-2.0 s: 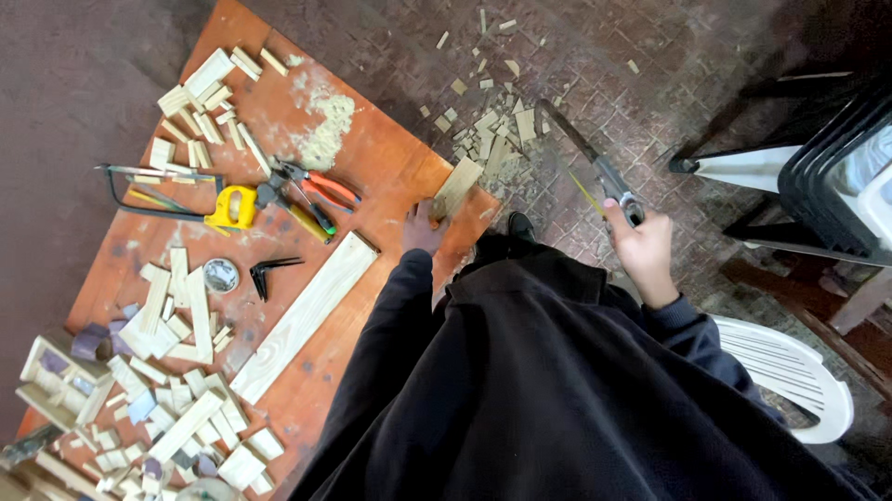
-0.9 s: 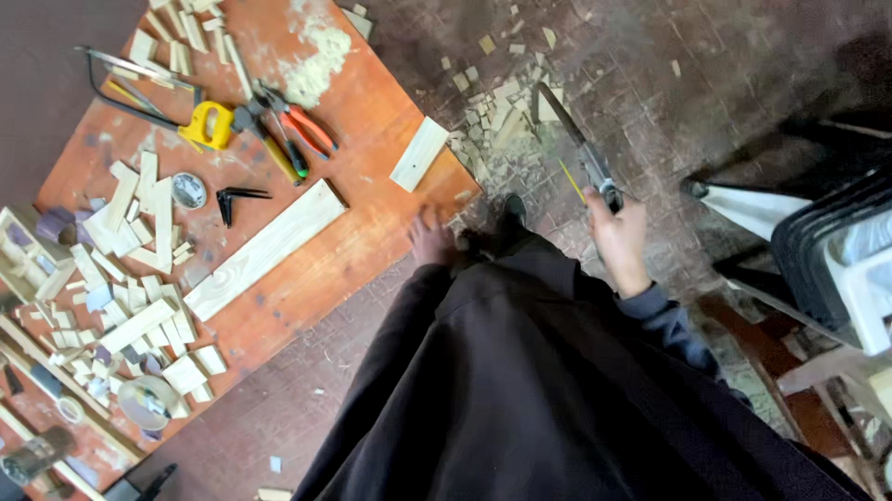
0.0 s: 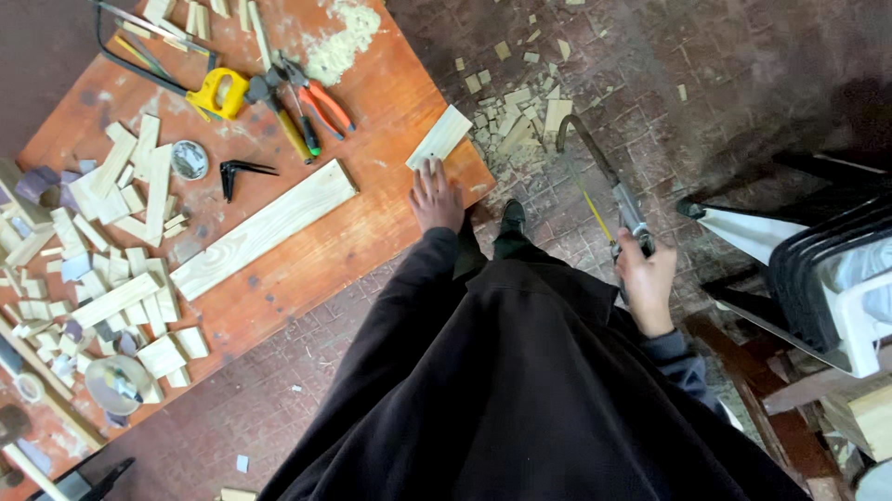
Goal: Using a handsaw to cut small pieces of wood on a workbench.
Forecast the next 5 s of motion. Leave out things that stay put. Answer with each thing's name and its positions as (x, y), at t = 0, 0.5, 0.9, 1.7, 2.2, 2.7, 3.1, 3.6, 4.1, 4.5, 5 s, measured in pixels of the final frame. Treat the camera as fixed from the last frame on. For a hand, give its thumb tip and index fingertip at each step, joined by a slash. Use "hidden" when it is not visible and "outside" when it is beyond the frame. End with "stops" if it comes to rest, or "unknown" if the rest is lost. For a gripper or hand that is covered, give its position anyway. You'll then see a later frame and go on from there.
gray-handled hacksaw: (608, 185) (614, 182) (568, 161) (484, 112) (477, 130) (476, 128) (482, 133) (473, 122) (459, 91) (436, 99) (446, 102)
left hand: (453, 183)/(439, 161) (451, 176)/(431, 157) (451, 178)/(435, 154) (452, 108)/(430, 83) (453, 110)/(426, 85) (451, 110)/(427, 82) (455, 110)/(438, 83) (447, 114)/(442, 124) (451, 110)/(444, 119) (451, 116)/(444, 124) (451, 129)/(446, 123)
right hand: (624, 230)/(622, 262) (619, 227)/(619, 260) (583, 211)/(583, 245) (506, 171)/(523, 192) (496, 189)/(511, 204) (496, 195)/(510, 208) (508, 200)/(518, 211) (495, 193)/(504, 210) (487, 148)/(494, 171) (446, 156)/(468, 170) (445, 155)/(475, 178)

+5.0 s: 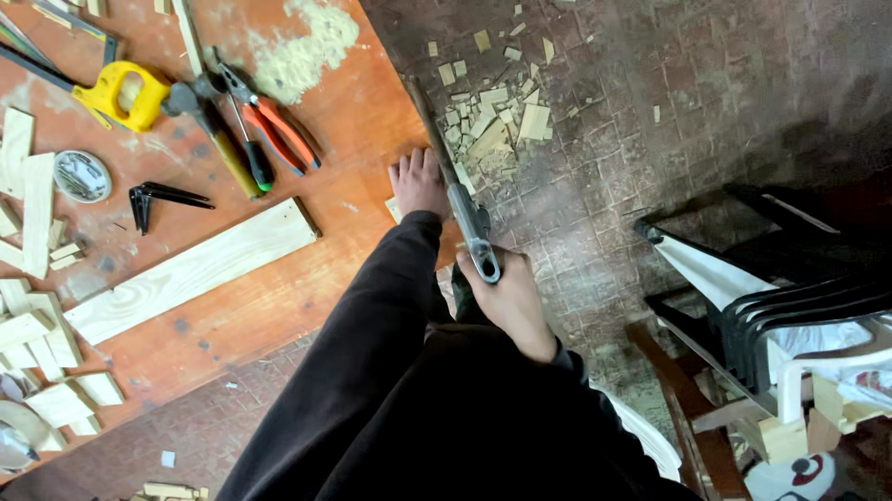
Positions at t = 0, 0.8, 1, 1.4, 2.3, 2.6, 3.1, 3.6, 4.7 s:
gray-handled hacksaw: (454, 188) (428, 118) (422, 109) (435, 136) (440, 113) (434, 107) (431, 122) (462, 176) (440, 161)
left hand: (438, 170)/(433, 164) (443, 170)/(430, 158) (444, 167)/(432, 164) (431, 160)/(425, 161) (444, 166)/(433, 169) (436, 169)/(430, 167) (430, 154)/(425, 171) stops
right hand: (450, 256)/(483, 286) (441, 179)/(458, 197) (434, 165)/(454, 182) (450, 193)/(464, 213) (446, 156)/(454, 178) (446, 167)/(456, 185) (449, 186)/(461, 205) (482, 249)/(493, 268) (453, 239)/(469, 251)

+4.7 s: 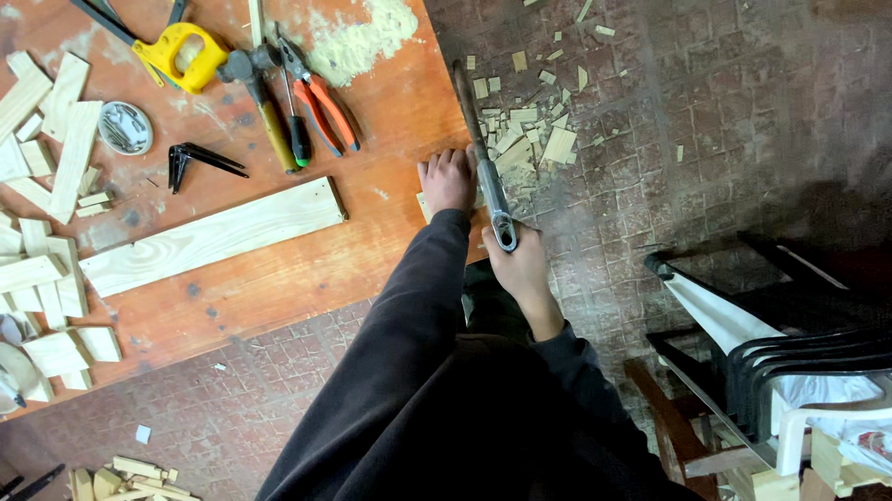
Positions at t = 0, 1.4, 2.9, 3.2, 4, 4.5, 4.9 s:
gray-handled hacksaw: (481, 157) (489, 143) (481, 122) (500, 167) (492, 151) (486, 134) (489, 122)
right hand: (483, 235)/(496, 249) (498, 211)/(514, 228) (483, 174)/(495, 195) (494, 233)/(510, 253) (488, 221)/(499, 238) (485, 195)/(498, 205) (491, 190)/(501, 203)

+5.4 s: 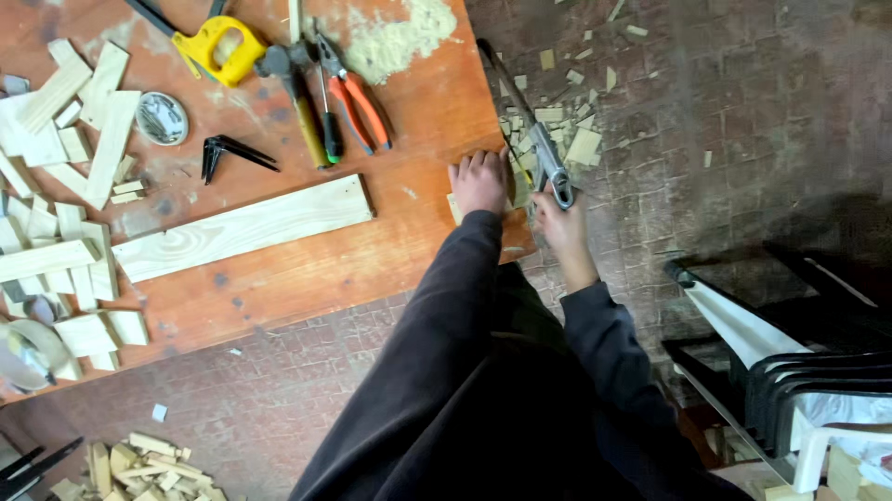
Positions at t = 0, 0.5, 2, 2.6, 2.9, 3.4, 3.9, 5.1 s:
gray-handled hacksaw: (530, 128) (521, 124) (520, 141) (505, 115) (517, 126) (543, 186) (534, 172) (526, 178)
left hand: (506, 150)/(493, 168) (505, 150)/(495, 167) (505, 158)/(487, 171) (499, 147)/(473, 119) (497, 149)/(471, 120) (504, 157)/(488, 168) stops
right hand: (530, 191)/(539, 201) (522, 195)/(531, 206) (516, 200)/(527, 219) (500, 179)/(511, 194) (515, 196)/(524, 216) (537, 258)/(558, 291) (532, 244)/(555, 266) (526, 262)/(539, 284)

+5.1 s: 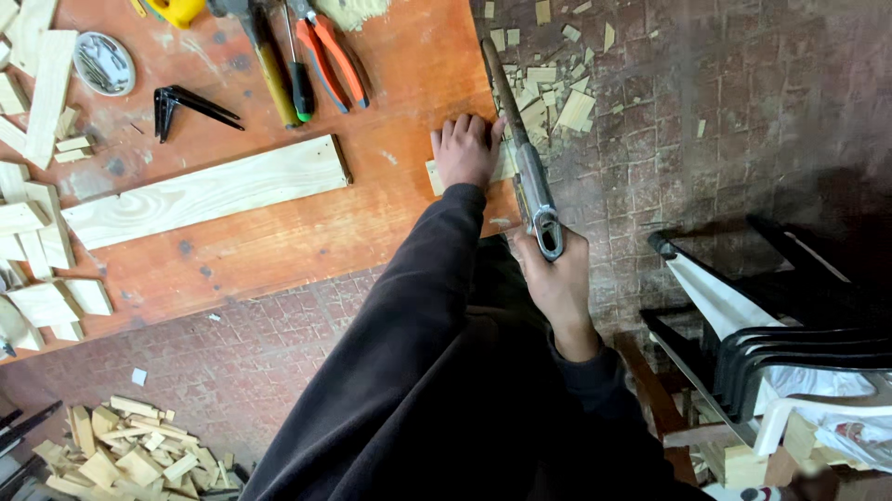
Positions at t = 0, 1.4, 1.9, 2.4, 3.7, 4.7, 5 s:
gray-handled hacksaw: (521, 147) (530, 152) (521, 144) (511, 127) (515, 118) (520, 113) (519, 105)
right hand: (518, 239)/(531, 263) (527, 243)/(539, 265) (517, 229)/(534, 256) (494, 205)/(512, 226) (509, 197)/(516, 207) (515, 191)/(523, 206) (511, 183)/(522, 201)

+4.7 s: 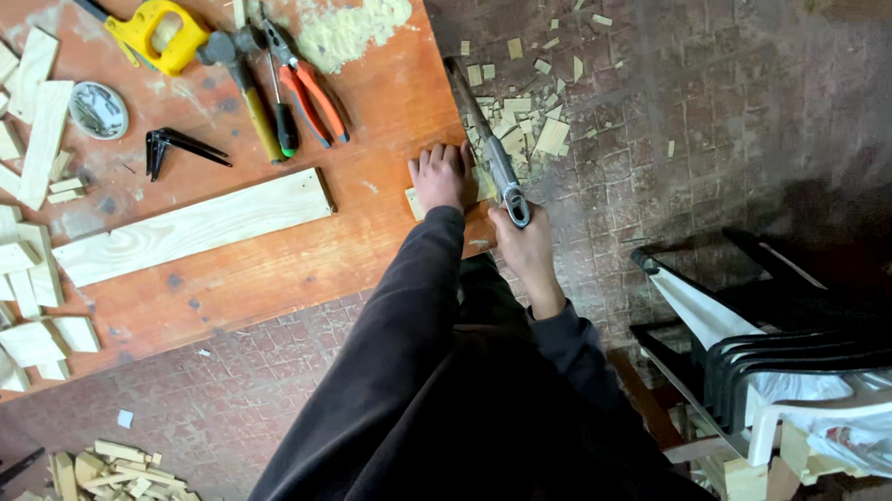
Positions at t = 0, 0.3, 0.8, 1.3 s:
gray-handled hacksaw: (486, 142) (485, 134) (468, 119) (476, 131)
left hand: (467, 144)/(455, 162) (468, 143)/(454, 162) (454, 159)/(453, 162) (462, 148)/(451, 164)
right hand: (486, 213)/(495, 227) (482, 206)/(494, 223) (452, 156)/(463, 169) (483, 154)/(474, 191)

